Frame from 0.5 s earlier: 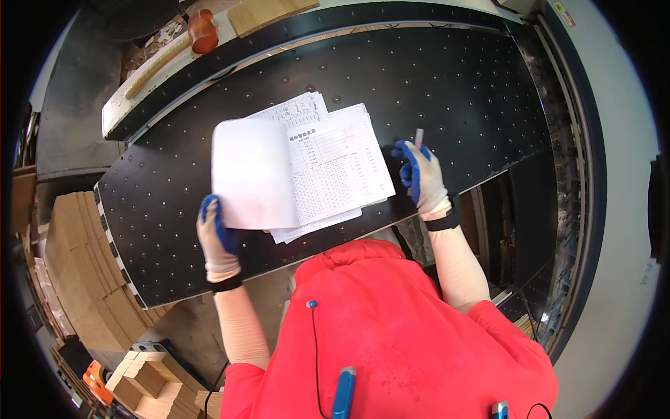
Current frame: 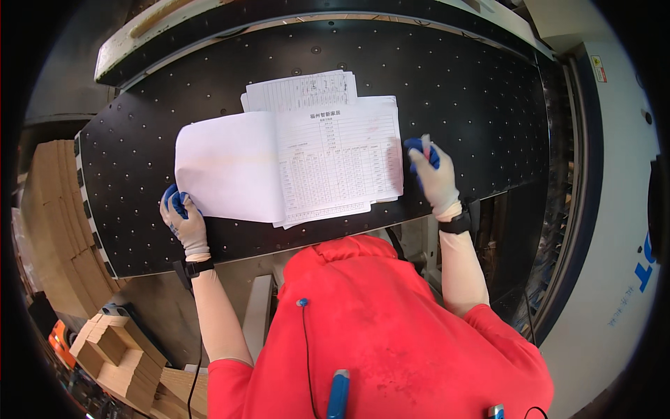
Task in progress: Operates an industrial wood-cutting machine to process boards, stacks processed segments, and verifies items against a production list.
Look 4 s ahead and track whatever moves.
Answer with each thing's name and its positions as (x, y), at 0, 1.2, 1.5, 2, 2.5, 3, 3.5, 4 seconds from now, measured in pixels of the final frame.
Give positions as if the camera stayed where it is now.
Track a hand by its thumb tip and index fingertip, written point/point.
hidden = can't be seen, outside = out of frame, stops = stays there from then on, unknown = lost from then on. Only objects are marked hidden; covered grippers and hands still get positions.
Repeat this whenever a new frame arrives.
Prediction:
orange mallet with wooden handle: (157, 15) (167, 143) (167, 162) (190, 162) stops
small pink marker pen: (426, 147) (141, 161) (152, 174) (388, 253) (388, 297) (445, 226) (428, 238) (389, 233)
smartphone: hidden hidden hidden hidden hidden hidden (317, 297) (285, 321)
left hand: (184, 195)/(176, 191) (192, 191)/(180, 198) (184, 194)/(157, 200) (280, 303)/(272, 295) (336, 298)/(325, 285) (348, 285)/(333, 272) (336, 310)/(325, 299) (278, 356)/(257, 334)
right hand: (412, 153)/(410, 147) (159, 149)/(161, 140) (165, 179)/(170, 160) (381, 265)/(377, 250) (400, 303)/(392, 298) (441, 239)/(447, 236) (425, 250)/(426, 252) (392, 262)/(368, 237)

